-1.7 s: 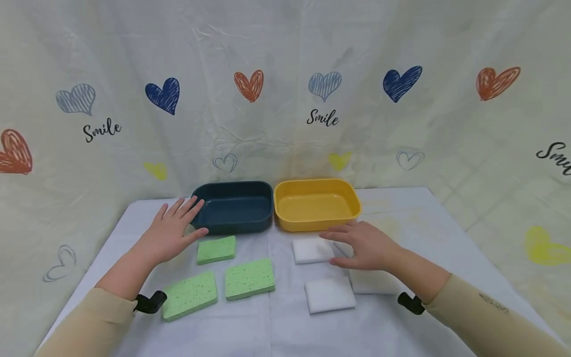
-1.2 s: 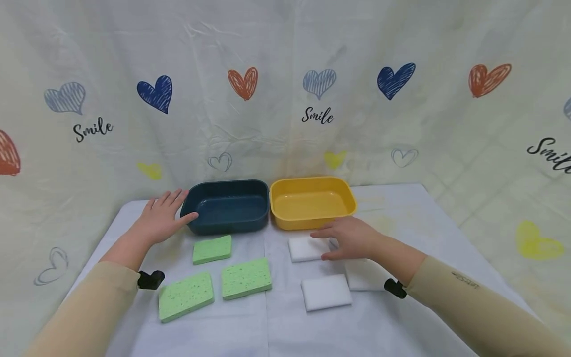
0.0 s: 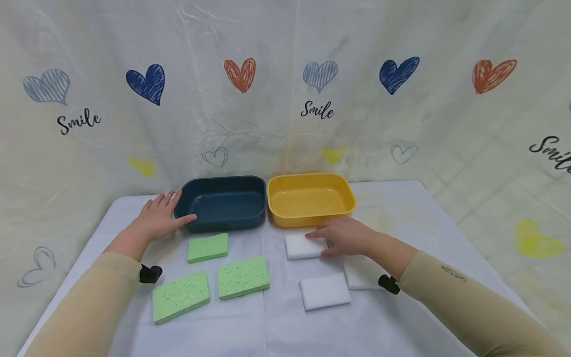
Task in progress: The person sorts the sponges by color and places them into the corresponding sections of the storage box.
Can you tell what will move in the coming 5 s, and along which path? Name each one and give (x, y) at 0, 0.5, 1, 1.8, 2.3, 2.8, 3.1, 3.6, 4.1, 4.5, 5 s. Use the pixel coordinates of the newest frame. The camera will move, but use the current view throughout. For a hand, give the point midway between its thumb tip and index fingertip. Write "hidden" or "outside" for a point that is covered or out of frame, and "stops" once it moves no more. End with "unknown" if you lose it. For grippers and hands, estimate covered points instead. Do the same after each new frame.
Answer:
white sponge: (306, 245) (307, 237) (295, 221) (242, 199) (218, 200) (215, 208) stops
right hand: (322, 249) (325, 242) (312, 227) (258, 204) (232, 204) (229, 209) (226, 209) (227, 200) (248, 196) (286, 207) (345, 226)

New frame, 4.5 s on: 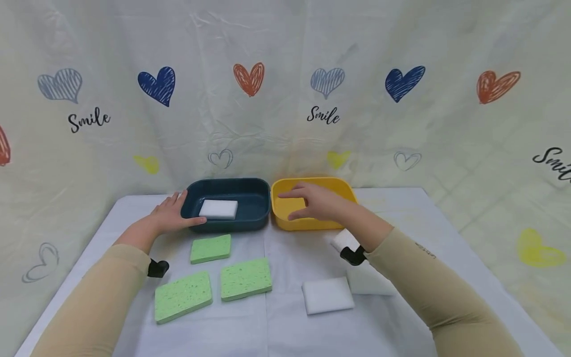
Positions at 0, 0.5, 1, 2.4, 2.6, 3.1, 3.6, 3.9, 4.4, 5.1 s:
white sponge: (346, 241) (346, 241) (346, 241) (348, 237) (350, 236) (350, 231) (327, 213) (301, 206) (268, 198) (253, 204)
right hand: (291, 210) (349, 231) (371, 235) (365, 240) (368, 239) (371, 235) (347, 218) (320, 209) (286, 200) (266, 204)

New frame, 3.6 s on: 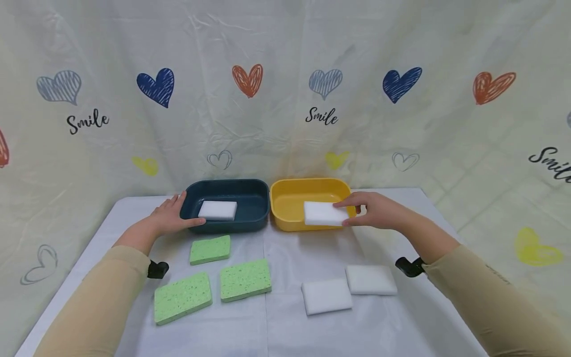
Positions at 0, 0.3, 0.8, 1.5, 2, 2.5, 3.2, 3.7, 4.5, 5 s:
white sponge: (326, 213) (300, 207) (267, 198) (252, 204) (247, 206) stops
right hand: (346, 218) (319, 209) (285, 200) (265, 205) (262, 207) (262, 203) (300, 218) (331, 252) (349, 295) (347, 294)

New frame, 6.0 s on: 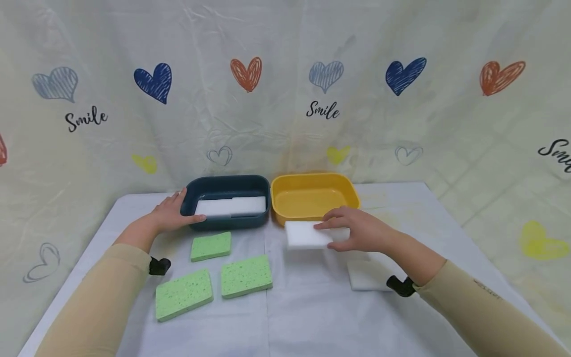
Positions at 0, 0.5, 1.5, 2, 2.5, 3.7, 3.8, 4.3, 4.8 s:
white sponge: (309, 235) (283, 212) (227, 198) (212, 203) stops
right hand: (330, 239) (303, 216) (243, 202) (229, 206) (228, 205) (300, 218) (309, 225) (363, 252) (385, 274)

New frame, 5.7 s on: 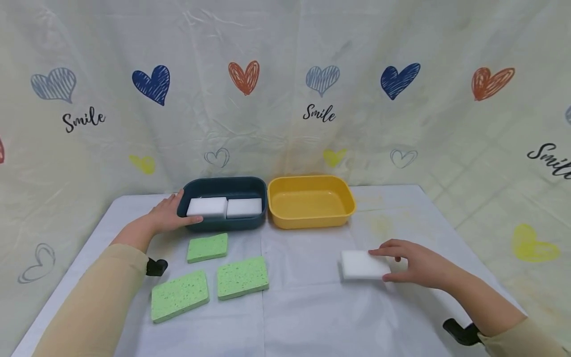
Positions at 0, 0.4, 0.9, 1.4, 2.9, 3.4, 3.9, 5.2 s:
white sponge: (365, 265) (346, 244) (307, 215) (264, 199) (243, 205) stops
right hand: (383, 268) (366, 248) (326, 219) (282, 203) (258, 198) (278, 192) (321, 195) (355, 203)

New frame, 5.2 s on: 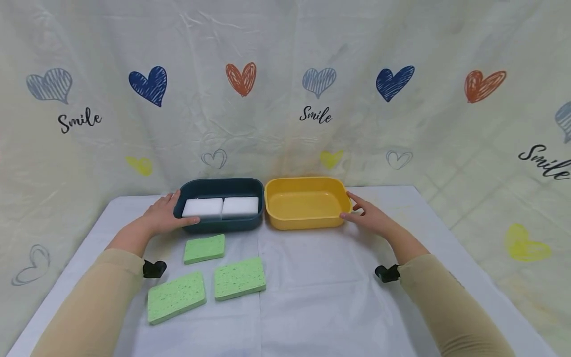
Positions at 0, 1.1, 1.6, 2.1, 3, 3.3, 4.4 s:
green speckled sponge: (239, 279) (239, 279) (239, 279) (239, 279) (239, 274) (239, 263) (285, 201)
left hand: (194, 206) (197, 209) (224, 253) (235, 285) (234, 279) (234, 267) (281, 206)

